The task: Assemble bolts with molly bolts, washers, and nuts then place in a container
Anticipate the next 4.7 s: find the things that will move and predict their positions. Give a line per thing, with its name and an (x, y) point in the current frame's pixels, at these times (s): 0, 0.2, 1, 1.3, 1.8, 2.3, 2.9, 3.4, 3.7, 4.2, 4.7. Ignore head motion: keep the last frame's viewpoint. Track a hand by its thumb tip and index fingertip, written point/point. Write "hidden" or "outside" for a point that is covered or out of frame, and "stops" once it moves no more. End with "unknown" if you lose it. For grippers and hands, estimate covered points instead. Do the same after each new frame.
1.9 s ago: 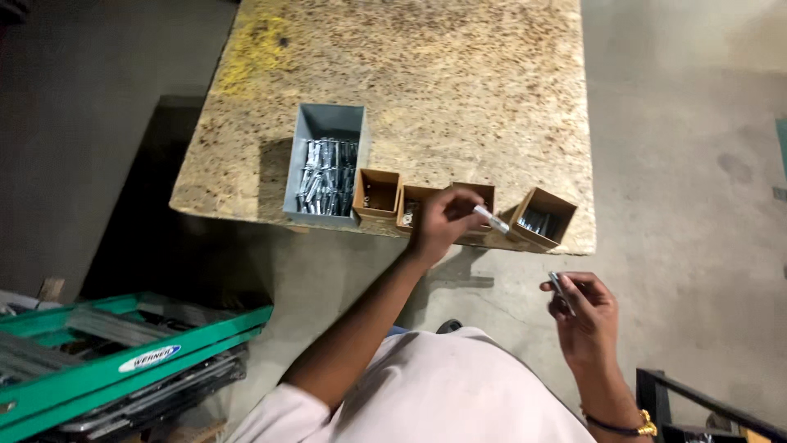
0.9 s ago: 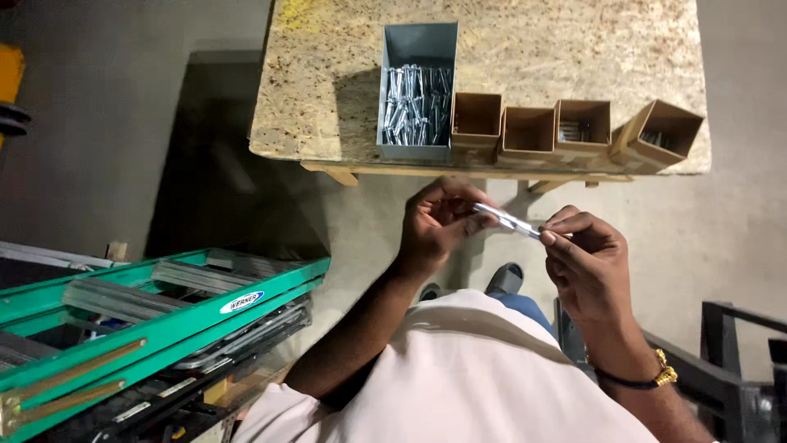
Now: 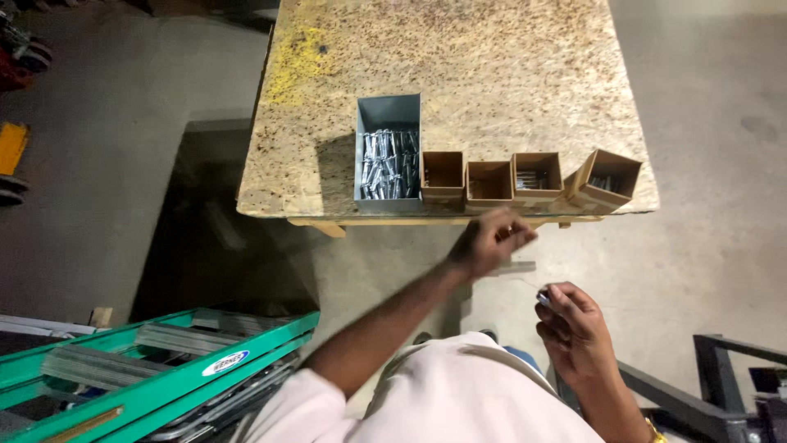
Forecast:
silver threaded bolt: (544, 298) (588, 306) (622, 332) (621, 324) (623, 295) (604, 267) (576, 275) (595, 274) (597, 273) (603, 282) (558, 299)
small metal washer: hidden hidden hidden hidden hidden (610, 259) (575, 272) (591, 273) (594, 272) (601, 281) (556, 296)
left hand: (532, 236)/(532, 236) (513, 196)/(515, 200) (483, 188)/(484, 193) (483, 191)/(485, 196) (548, 200)/(555, 196) (598, 273)/(606, 262) (538, 225)/(533, 234) (438, 185)/(444, 187) (437, 191)/(441, 187) (446, 177)/(451, 176) (563, 303)/(560, 291)
right hand: (553, 290)/(550, 300) (597, 300)/(584, 305) (627, 332)/(618, 327) (626, 319)/(617, 321) (630, 293)/(621, 292) (612, 265)/(604, 271) (581, 275)/(569, 268) (593, 276)/(587, 266) (595, 276)/(589, 267) (606, 284)/(596, 275) (556, 301)/(548, 291)

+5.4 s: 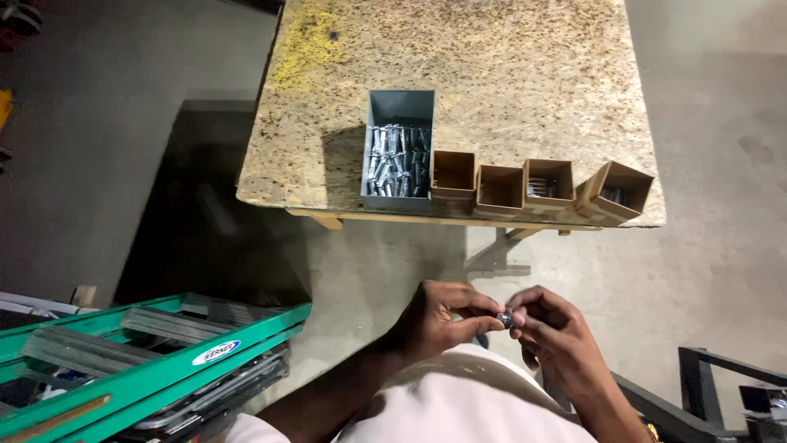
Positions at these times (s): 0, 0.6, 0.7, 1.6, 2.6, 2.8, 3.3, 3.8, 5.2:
silver threaded bolt: (510, 321) (465, 358) (459, 364) (513, 361) (512, 354) (516, 361) (524, 365) (548, 364) (553, 352)
small metal washer: (508, 321) (452, 354) (453, 363) hidden (509, 353) (511, 359) (519, 364) (543, 363) (544, 349)
small hex nut: (502, 319) (438, 359) (438, 370) hidden (506, 373) (510, 379) (521, 381) (551, 381) (542, 351)
left hand: (501, 329)/(500, 312) (439, 369)/(437, 361) (440, 383)/(439, 367) (503, 413)/(510, 400) (492, 390)/(518, 395) (510, 383)/(501, 374) (520, 386)/(514, 379) (542, 380)/(551, 376) (556, 364)/(545, 344)
right hand: (514, 316)/(510, 311) (459, 362)/(468, 358) (458, 366)/(465, 369) (510, 364)/(529, 371) (516, 361)/(528, 362) (515, 365)/(530, 369) (525, 365)/(540, 370) (548, 364)/(561, 372) (563, 357)/(561, 358)

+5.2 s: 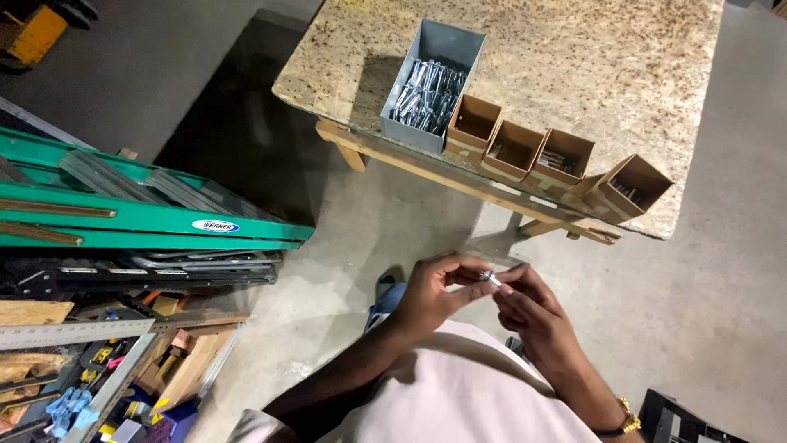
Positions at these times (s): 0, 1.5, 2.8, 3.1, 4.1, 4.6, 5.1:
silver threaded bolt: hidden hidden hidden hidden (634, 228) (643, 201) (616, 191)
silver molly sleeve: hidden hidden hidden hidden hidden (600, 150) (582, 150)
left hand: (492, 288)/(490, 271) (464, 135)/(465, 129) (501, 177)/(508, 169) (509, 177)/(513, 170) (557, 173)/(557, 179) (591, 142)/(590, 128) (570, 147)/(561, 138)
right hand: (502, 289)/(501, 290) (636, 202)/(634, 204) (622, 201)/(628, 211) (634, 200)/(635, 205) (653, 240)/(652, 240) (663, 213)/(666, 213) (643, 202)/(648, 201)

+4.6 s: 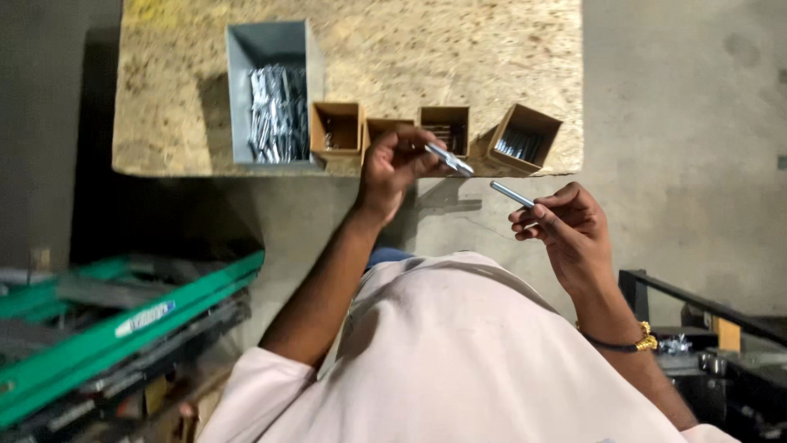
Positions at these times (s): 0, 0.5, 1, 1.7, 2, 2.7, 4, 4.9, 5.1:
silver threaded bolt: (514, 196) (480, 201) (434, 235) (470, 256) (470, 257) (410, 232) (431, 274) (356, 354) (379, 402)
silver molly sleeve: (449, 159) (416, 190) (424, 234) hidden hidden hidden hidden hidden hidden
small metal washer: hidden hidden hidden hidden hidden (379, 235) (431, 273) (348, 350) (374, 400)
small hex nut: hidden hidden hidden hidden hidden hidden hidden (302, 385) outside
left hand: (436, 154)/(431, 136) (400, 194)/(391, 180) (431, 250)/(423, 228) (415, 143)/(413, 151) (413, 147)/(411, 153) (378, 256)/(370, 247) (372, 145)/(372, 139) (316, 406)/(294, 384) outside
right hand: (535, 206)/(539, 202) (508, 209)/(513, 203) (448, 224)/(437, 239) (481, 255)/(463, 265) (483, 255)/(463, 265) (423, 231)/(407, 246) (444, 278)/(426, 283) (367, 354)/(375, 367) (384, 398)/(396, 410)

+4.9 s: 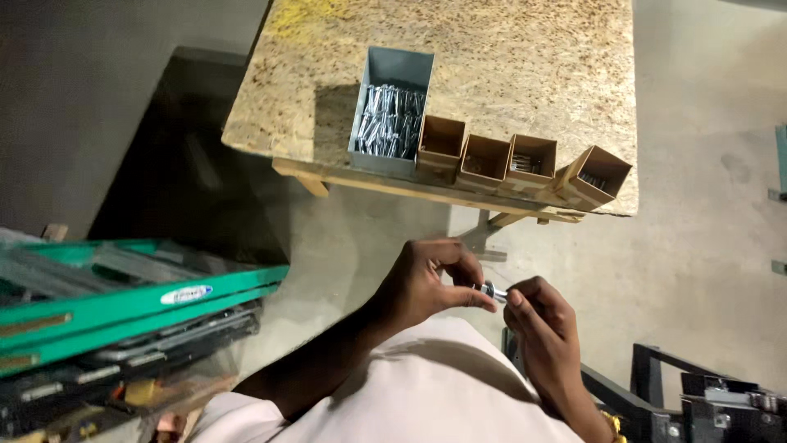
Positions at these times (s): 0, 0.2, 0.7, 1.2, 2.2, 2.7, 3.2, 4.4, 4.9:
silver threaded bolt: (498, 294) (512, 344) (514, 413) (512, 404) (493, 399) (496, 393) (502, 406) (508, 396) (499, 393)
small metal washer: (489, 290) (507, 342) (511, 412) (506, 402) (484, 390) (485, 384) (494, 396) (497, 383) (487, 377)
small hex nut: (483, 289) (507, 355) outside (505, 423) (483, 400) (487, 413) (500, 435) (505, 410) (490, 387)
left hand: (496, 308)/(476, 288) (511, 374)/(499, 356) outside/(505, 437) (504, 427)/(503, 401) (486, 407)/(471, 382) (486, 421)/(471, 394) (491, 439)/(482, 420) (507, 428)/(486, 393) (486, 395)/(463, 375)
right hand: (514, 292)/(514, 309) (522, 336)/(528, 354) (524, 400)/(515, 421) (528, 397)/(512, 419) (503, 412)/(489, 404) (520, 401)/(499, 394) (521, 391)/(503, 427) (527, 400)/(525, 431) (512, 402)/(506, 395)

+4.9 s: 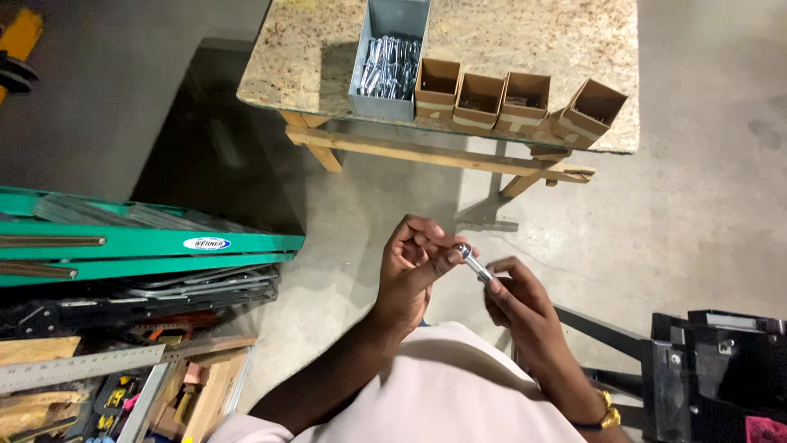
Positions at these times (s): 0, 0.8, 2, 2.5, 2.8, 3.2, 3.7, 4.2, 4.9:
silver threaded bolt: (476, 266) (468, 238) hidden hidden hidden hidden hidden hidden hidden
small metal washer: (465, 252) (454, 219) hidden hidden hidden hidden hidden hidden hidden
small hex nut: (462, 249) (450, 214) hidden hidden hidden hidden hidden hidden hidden
silver threaded bolt: hidden hidden hidden hidden hidden hidden (631, 89) (602, 168) (576, 117)
left hand: (459, 255)/(439, 240) (445, 213)/(421, 205) (408, 78)/(401, 71) (451, 133)/(450, 125) (462, 144)/(461, 138) (475, 141)/(474, 133) (519, 117)/(522, 111) (521, 123)/(523, 126) (538, 50)/(530, 47)
right hand: (490, 282)/(487, 280) (488, 240)/(487, 275) (556, 169)/(548, 181) (599, 117)/(594, 116) (581, 130)/(587, 129) (581, 121)/(584, 125) (624, 86)/(633, 83) (606, 159)/(602, 156) (580, 105)/(576, 112)

